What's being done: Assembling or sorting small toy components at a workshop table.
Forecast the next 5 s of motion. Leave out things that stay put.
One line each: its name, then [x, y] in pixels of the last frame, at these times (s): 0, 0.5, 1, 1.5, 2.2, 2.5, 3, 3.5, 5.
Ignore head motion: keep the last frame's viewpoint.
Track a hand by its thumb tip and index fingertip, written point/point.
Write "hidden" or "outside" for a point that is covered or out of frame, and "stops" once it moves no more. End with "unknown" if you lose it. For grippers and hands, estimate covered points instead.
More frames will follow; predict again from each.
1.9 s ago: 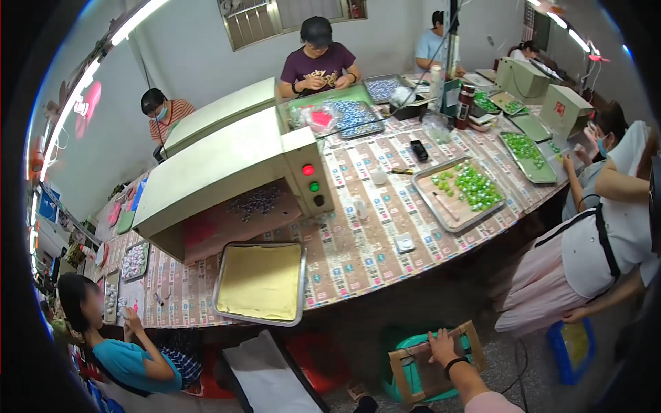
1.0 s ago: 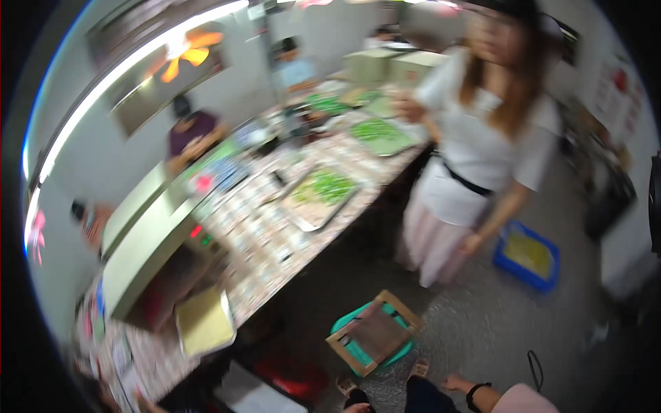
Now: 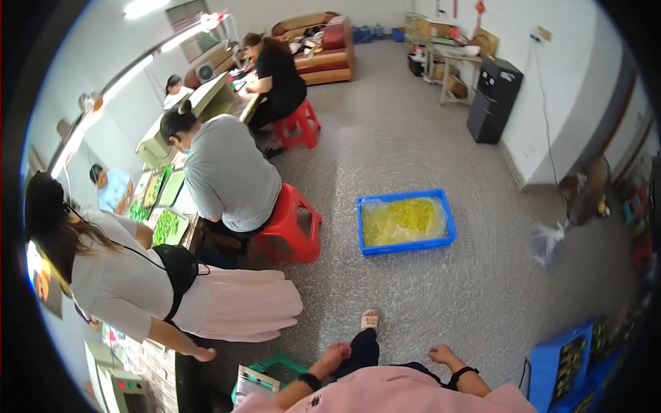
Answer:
blue plastic tray lined with white paper: hidden hidden hidden hidden hidden [280, 102] [280, 102] hidden [250, 133]
left hand: [348, 351]/[350, 349] [395, 281]/[395, 284] [467, 229]/[467, 231] [448, 164]/[449, 165] [404, 92]/[405, 93] [380, 85]/[381, 87] [341, 56]/[342, 57] [312, 53]/[312, 53] [274, 71]/[276, 72]
right hand: [427, 360]/[431, 359] [474, 308]/[472, 309] [513, 239]/[512, 241] [507, 184]/[507, 187] [448, 114]/[449, 117] [402, 85]/[402, 86] [398, 81]/[399, 81] [321, 64]/[321, 65] [255, 110]/[255, 113]

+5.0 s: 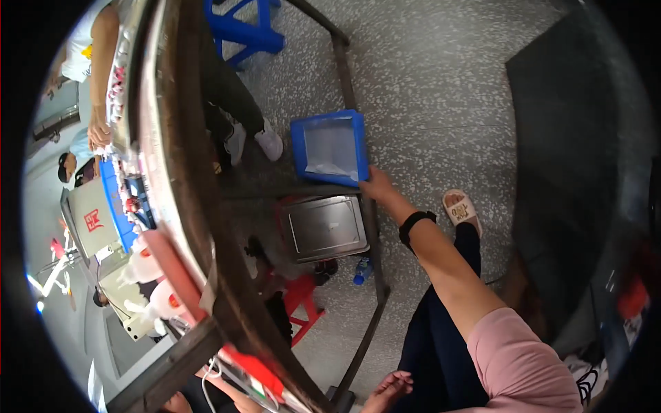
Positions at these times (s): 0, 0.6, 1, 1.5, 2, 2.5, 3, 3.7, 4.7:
blue plastic tray lined with white paper: [329, 148] [330, 152] [353, 153] [542, 64] hidden hidden hidden hidden hidden
metal tray with brown liner and pink-white toy parts: [124, 74] [124, 74] [124, 74] [124, 74] [124, 74] [124, 74] [124, 74] [160, 56] [145, 51]
left hand: [404, 380]/[409, 374] [398, 360]/[404, 353] [398, 363]/[404, 355] [455, 366]/[468, 342] [81, 242]/[86, 228] [95, 252]/[97, 246] [107, 215]/[113, 209] [198, 148]/[211, 168] [323, 265]/[301, 237]
right hand: [359, 183]/[365, 171] [339, 167]/[348, 166] [385, 178]/[394, 179] unknown

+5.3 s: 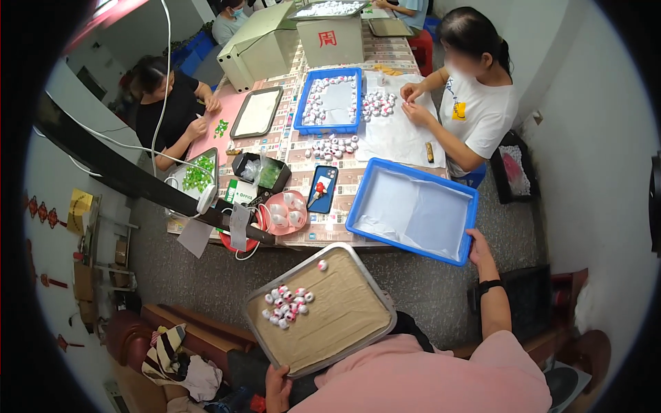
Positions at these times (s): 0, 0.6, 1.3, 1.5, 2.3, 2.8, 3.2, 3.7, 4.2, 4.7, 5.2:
blue plastic tray lined with white paper: [413, 210] [402, 202] [371, 192] [371, 192] [371, 192] [371, 192] [371, 192] [371, 192] hidden hidden hidden
metal tray with brown liner and pink-white toy parts: [319, 310] [291, 329] [200, 323] [188, 314] [140, 266] [126, 233] [126, 199] [135, 160] [148, 120] [163, 96] [169, 92]
left hand: [289, 368]/[286, 354] [296, 392]/[288, 383] [217, 374]/[213, 370] [203, 364]/[200, 360] [138, 308]/[138, 304] [113, 260]/[114, 258] [114, 225]/[115, 222] [121, 179]/[124, 178] [133, 133]/[136, 133] [134, 125]/[136, 126] [144, 108]/[145, 108]
right hand: [467, 231]/[462, 226] [460, 203]/[466, 200] [226, 286]/[227, 286] [199, 277]/[202, 279] [139, 243]/[143, 245] [130, 224]/[135, 227] [128, 189]/[132, 191] [137, 154]/[140, 156] [148, 122]/[152, 123] [156, 96]/[160, 96] [159, 96]/[164, 96]

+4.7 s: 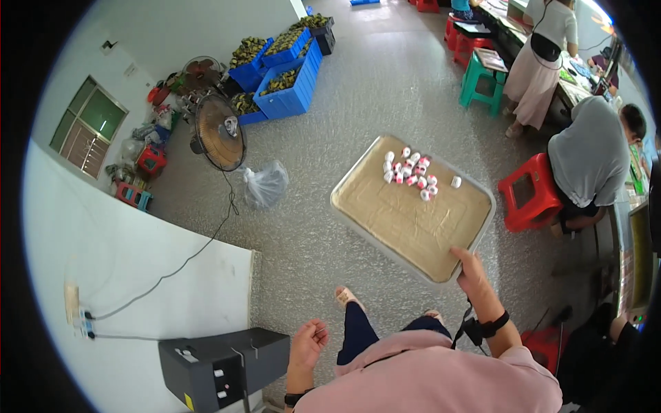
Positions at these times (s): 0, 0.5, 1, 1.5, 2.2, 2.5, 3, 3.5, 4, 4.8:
metal tray with brown liner and pink-white toy parts: [413, 209] [373, 162] [375, 83] [392, 52] [447, 37] [465, 34] [486, 34] [504, 44] [510, 50] [517, 56]
left hand: [312, 326]/[317, 322] [275, 208]/[280, 207] [291, 108]/[294, 108] [320, 55]/[322, 56] [396, 18]/[398, 19] [412, 12]/[414, 13] [451, 7]/[452, 8] [462, 9]/[463, 10] [470, 13]/[471, 15] [477, 18]/[478, 20]
right hand: [455, 249]/[450, 239] [387, 201]/[393, 195] [379, 106]/[384, 107] [390, 65]/[395, 68] [439, 43]/[443, 48] [459, 37]/[462, 42] [477, 34]/[480, 39] [494, 42]/[497, 48] [499, 48]/[501, 52] [506, 53]/[508, 58]

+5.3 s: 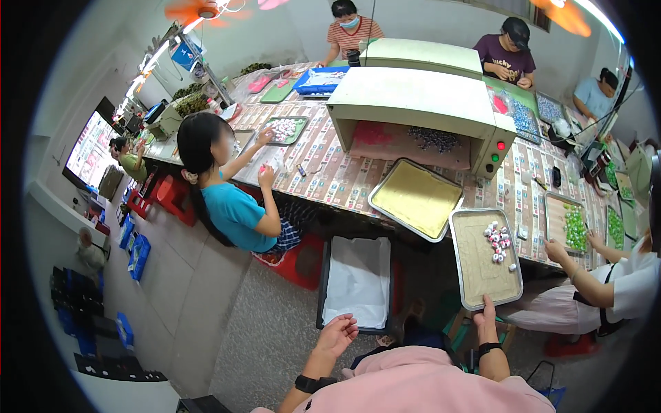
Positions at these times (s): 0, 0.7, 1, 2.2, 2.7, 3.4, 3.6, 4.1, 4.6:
metal tray with brown liner and pink-white toy parts: [485, 258] [429, 249] [388, 247] [190, 278] [169, 206] [198, 153] [208, 142] [227, 130] [239, 126]
left hand: [347, 321]/[350, 316] [332, 335]/[335, 331] [304, 350]/[306, 345] [185, 305]/[190, 300] [156, 225]/[158, 222] [181, 163]/[188, 161] [191, 148]/[199, 146] [208, 133]/[215, 132] [216, 129]/[221, 129]
right hand: [485, 294]/[482, 289] [447, 294]/[447, 282] [410, 290]/[410, 279] [205, 291]/[210, 289] [192, 184]/[195, 181] [247, 121]/[251, 121] [270, 113]/[273, 114] [297, 94]/[307, 99] [316, 90]/[322, 96]

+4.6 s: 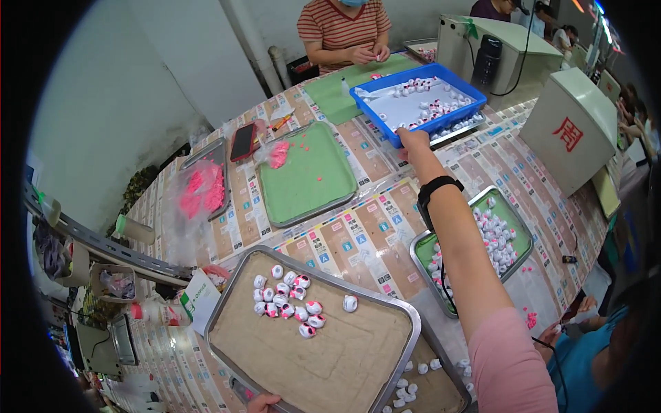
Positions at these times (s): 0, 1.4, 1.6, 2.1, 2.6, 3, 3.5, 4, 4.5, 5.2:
metal tray with brown liner and pink-white toy parts: [313, 336] [294, 323] [293, 332] [295, 336] [302, 342] [307, 333] [310, 307] [315, 294] [315, 290] [308, 248]
blue plastic tray with white toy parts: [417, 102] [419, 314] [410, 305] [416, 204] [449, 88] stops
left hand: [278, 399]/[280, 384] [274, 362]/[283, 344] [270, 370]/[279, 353] [270, 379]/[276, 361] [278, 388]/[285, 368] [282, 380]/[289, 361] [286, 353]/[294, 333] [295, 338]/[302, 322] [300, 333]/[306, 318] [306, 296]/[308, 289]
right hand: [400, 128]/[408, 138] [502, 322]/[506, 312] [493, 312]/[496, 304] [467, 244]/[471, 236] [450, 185]/[447, 181] [448, 217]/[442, 211] [453, 246]/[448, 239] [452, 193]/[449, 185] [429, 231]/[425, 220] [431, 338]/[425, 325]

